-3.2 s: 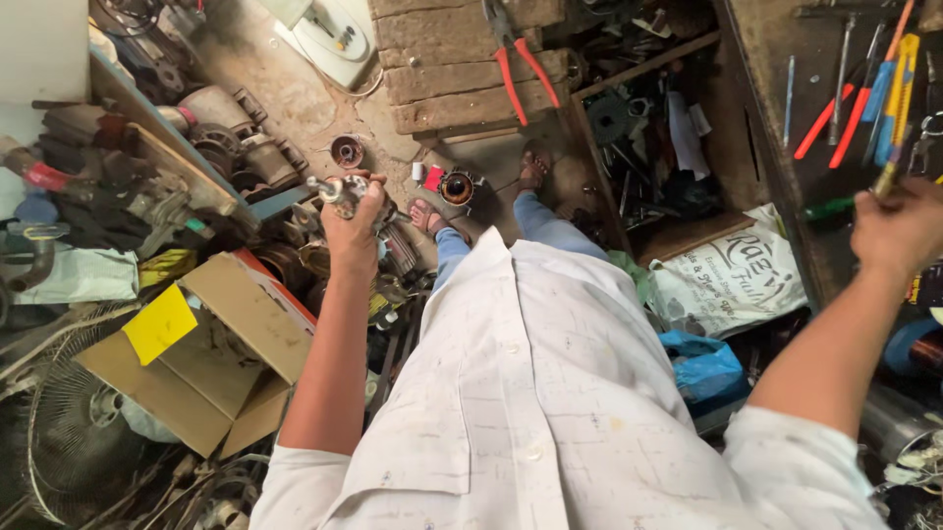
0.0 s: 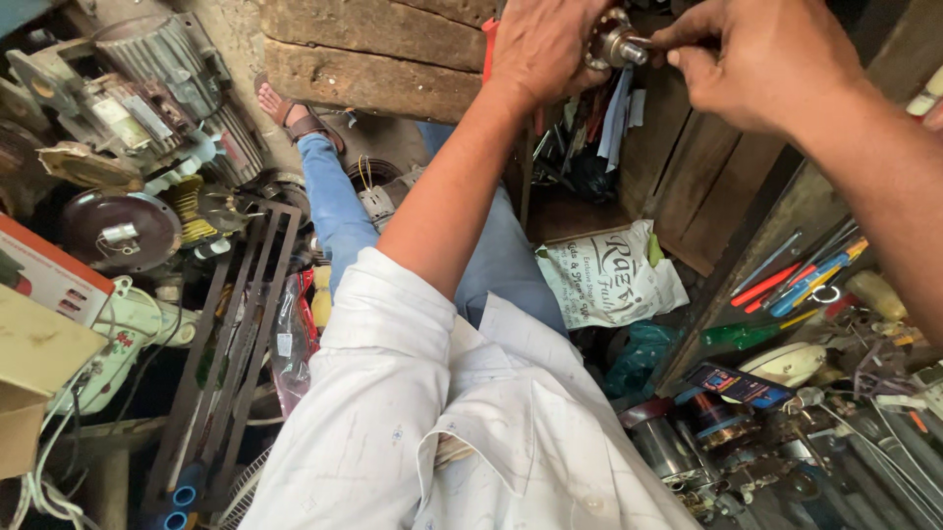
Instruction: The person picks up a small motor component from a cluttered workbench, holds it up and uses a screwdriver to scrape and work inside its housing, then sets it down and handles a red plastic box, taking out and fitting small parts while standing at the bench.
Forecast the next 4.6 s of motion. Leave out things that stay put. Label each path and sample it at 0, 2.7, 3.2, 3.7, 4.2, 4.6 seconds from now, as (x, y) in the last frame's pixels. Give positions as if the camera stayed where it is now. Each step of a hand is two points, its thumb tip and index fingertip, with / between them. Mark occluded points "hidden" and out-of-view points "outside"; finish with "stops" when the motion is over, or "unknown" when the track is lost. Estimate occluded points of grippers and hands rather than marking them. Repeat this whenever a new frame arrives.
metal motor rotor with shaft and bearing: (610, 43) hidden (604, 31) (434, 229) outside outside
scraping tool with worn yellow-brown handle: (659, 44) hidden hidden hidden hidden (466, 389)
right hand: (678, 63)/(669, 36) (637, 65)/(621, 37) (626, 72)/(644, 37) (615, 242)/(663, 203) (123, 363)/(80, 364) (514, 233)/(522, 195)

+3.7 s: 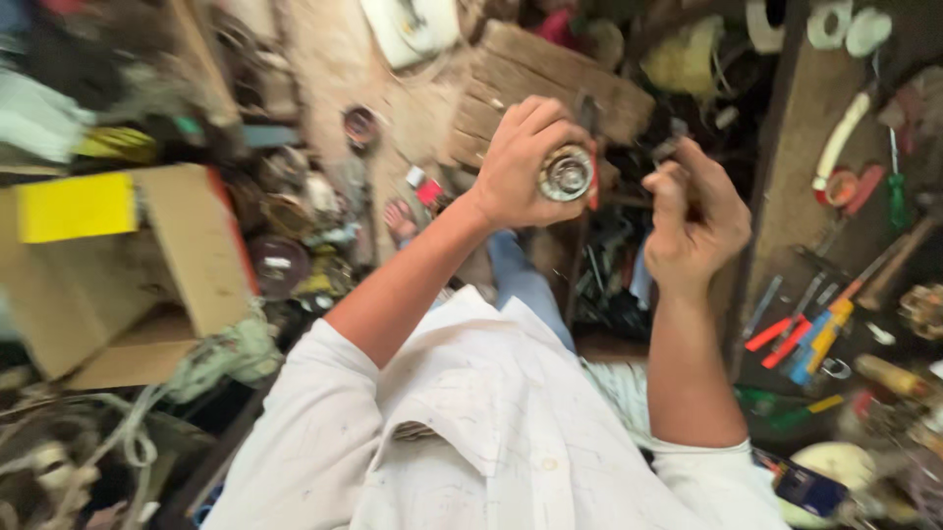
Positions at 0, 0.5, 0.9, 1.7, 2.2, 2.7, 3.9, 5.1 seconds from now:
metal motor rotor with shaft and bearing: (566, 174) (322, 229) (201, 232) (194, 224) (240, 247) (311, 293) (337, 301) (339, 395)
scraping tool with worn yellow-brown handle: (667, 144) (407, 152) (585, 234) (804, 276) stops
thin wooden stick: hidden hidden hidden hidden hidden hidden (415, 294) (369, 376)
left hand: (582, 192)/(581, 148) (361, 243)/(337, 207) (252, 232)/(216, 205) (123, 200)/(158, 176) (195, 228)/(229, 207) (273, 281)/(302, 262) (389, 317)/(335, 266) (369, 406)/(339, 373)
right hand: (657, 169)/(676, 139) (450, 162)/(445, 151) (588, 243)/(595, 218) (827, 258)/(822, 259) (673, 92)/(686, 80) outside (457, 302)/(467, 298) (398, 377)/(425, 396)

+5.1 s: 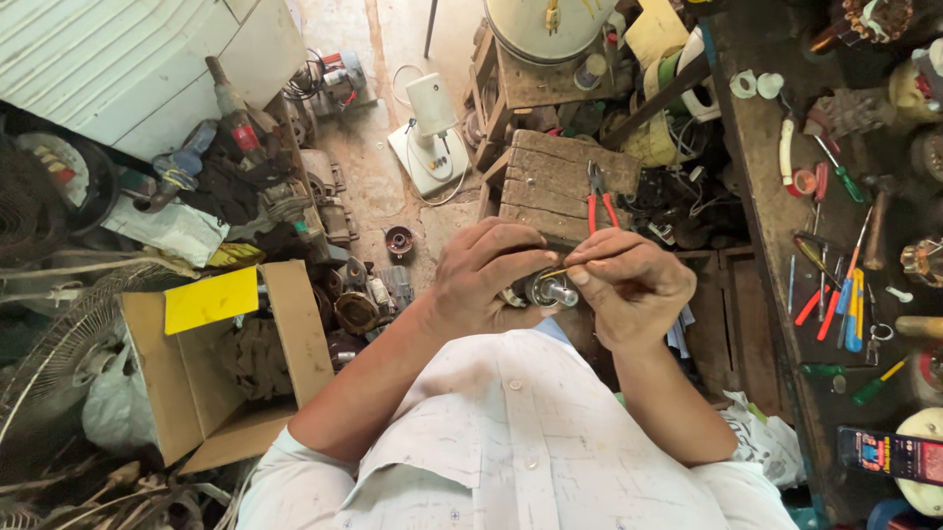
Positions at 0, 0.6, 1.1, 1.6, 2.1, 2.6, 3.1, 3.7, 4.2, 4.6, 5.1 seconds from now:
metal motor rotor with shaft and bearing: (539, 286) (528, 279) (527, 285) (533, 290) (517, 289) (519, 293) (517, 298) (516, 302) (436, 261) (415, 214) (563, 245)
thin wooden stick: (556, 272) (560, 273) (554, 275) (554, 279) (565, 296) (547, 308) (564, 301) (545, 288) hidden hidden hidden
left hand: (554, 302)/(548, 254) (548, 295)/(529, 250) (546, 298)/(527, 256) (547, 304)/(532, 261) (541, 303)/(526, 257) (542, 309)/(521, 261) (544, 315)/(522, 268) (546, 326)/(510, 275) (447, 269)/(433, 235) (418, 218)/(412, 188) (607, 298)/(607, 226)
right hand: (576, 266)/(597, 272) (579, 271)/(598, 280) (576, 275)/(598, 282) (575, 277)/(596, 279) (576, 297)/(591, 291) (559, 306)/(579, 303) (578, 298)/(599, 304) (561, 289)/(583, 292) (500, 167)/(512, 156) (441, 267)/(441, 198) (516, 226)/(505, 173)

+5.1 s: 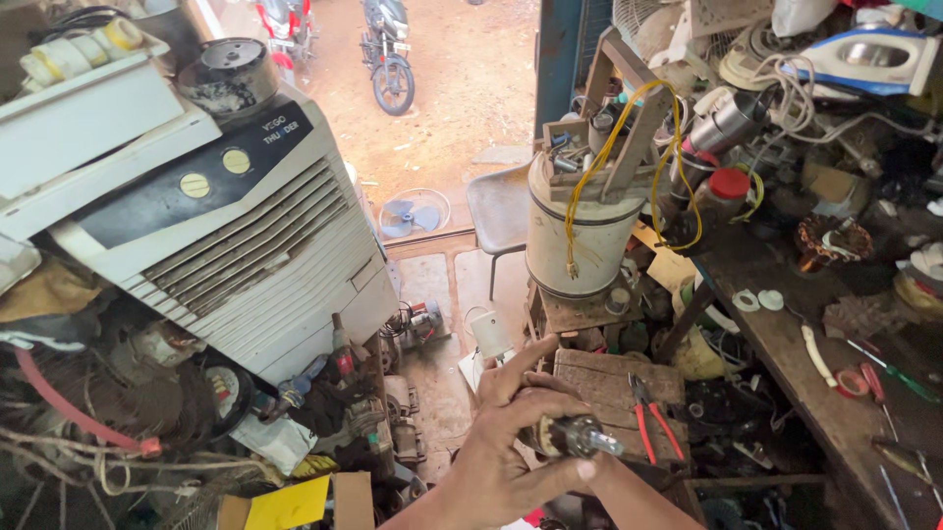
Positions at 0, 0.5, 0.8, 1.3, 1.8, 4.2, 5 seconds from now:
metal motor rotor with shaft and bearing: (567, 436) (634, 427) (724, 387) (727, 441) (731, 451) hidden hidden
left hand: (586, 470)/(578, 410) (615, 459)/(631, 404) (675, 454)/(676, 381) (727, 499)/(721, 439) (708, 516)/(714, 443) unknown
right hand: (538, 426)/(528, 383) (624, 413)/(594, 395) (677, 390)/(652, 362) (640, 368)/(638, 317) (574, 399)/(574, 340) outside/(509, 444) (525, 519)/(568, 415)

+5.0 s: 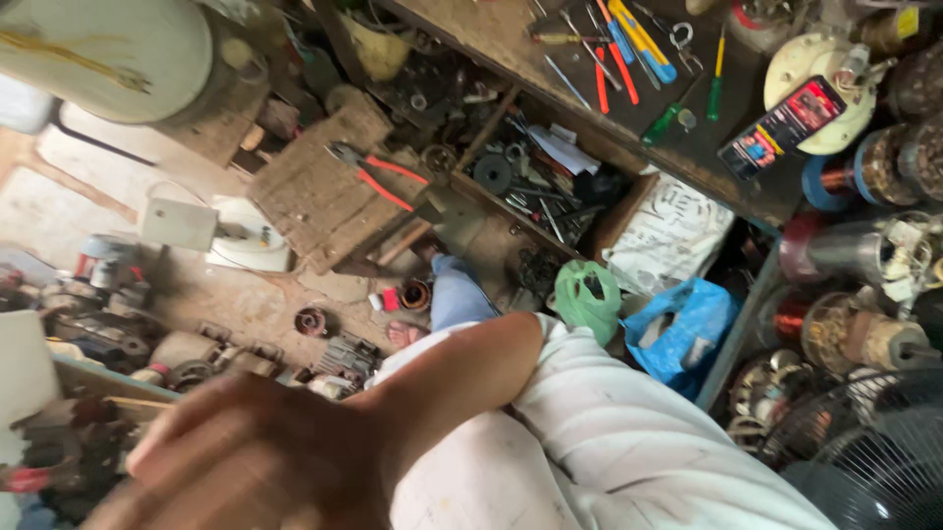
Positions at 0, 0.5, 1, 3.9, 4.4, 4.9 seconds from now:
right hand: outside/(138, 474) (261, 529)/(186, 454) (363, 443)/(357, 381) outside outside outside

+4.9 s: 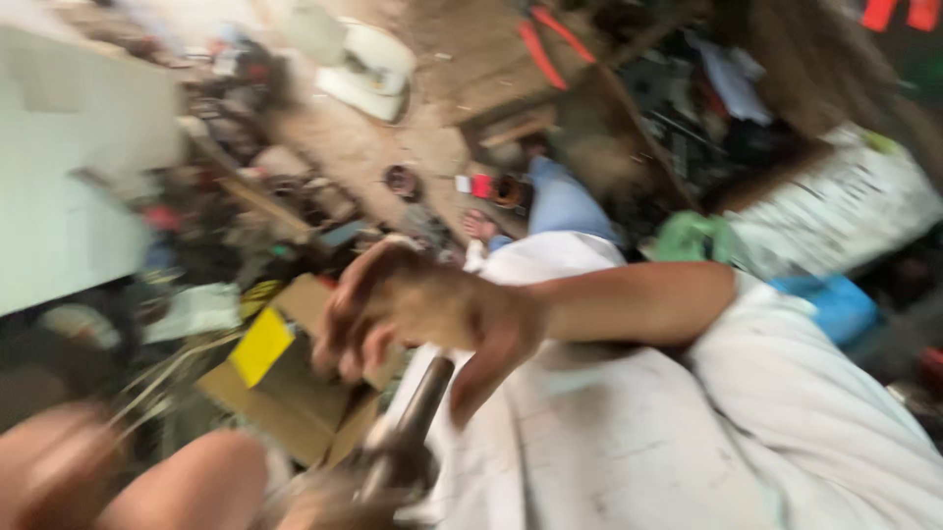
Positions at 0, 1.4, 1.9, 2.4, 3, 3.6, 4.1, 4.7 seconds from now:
metal motor rotor with shaft and bearing: (390, 464) (214, 281) (182, 291) (64, 443) (256, 302) (243, 341) (257, 330) (327, 253)
left hand: outside/(258, 495) (127, 432)/(103, 285) (147, 438)/(121, 278) (110, 515)/(42, 352) outside/(127, 403) outside/(162, 404) (250, 481)/(210, 341) (328, 369)/(284, 268)
right hand: (463, 394)/(368, 327) (304, 224)/(277, 264) (298, 277)/(137, 174) (376, 385)/(391, 304) (328, 173)/(259, 205) (337, 263)/(213, 205) (320, 327)/(227, 183) (382, 271)/(327, 138)

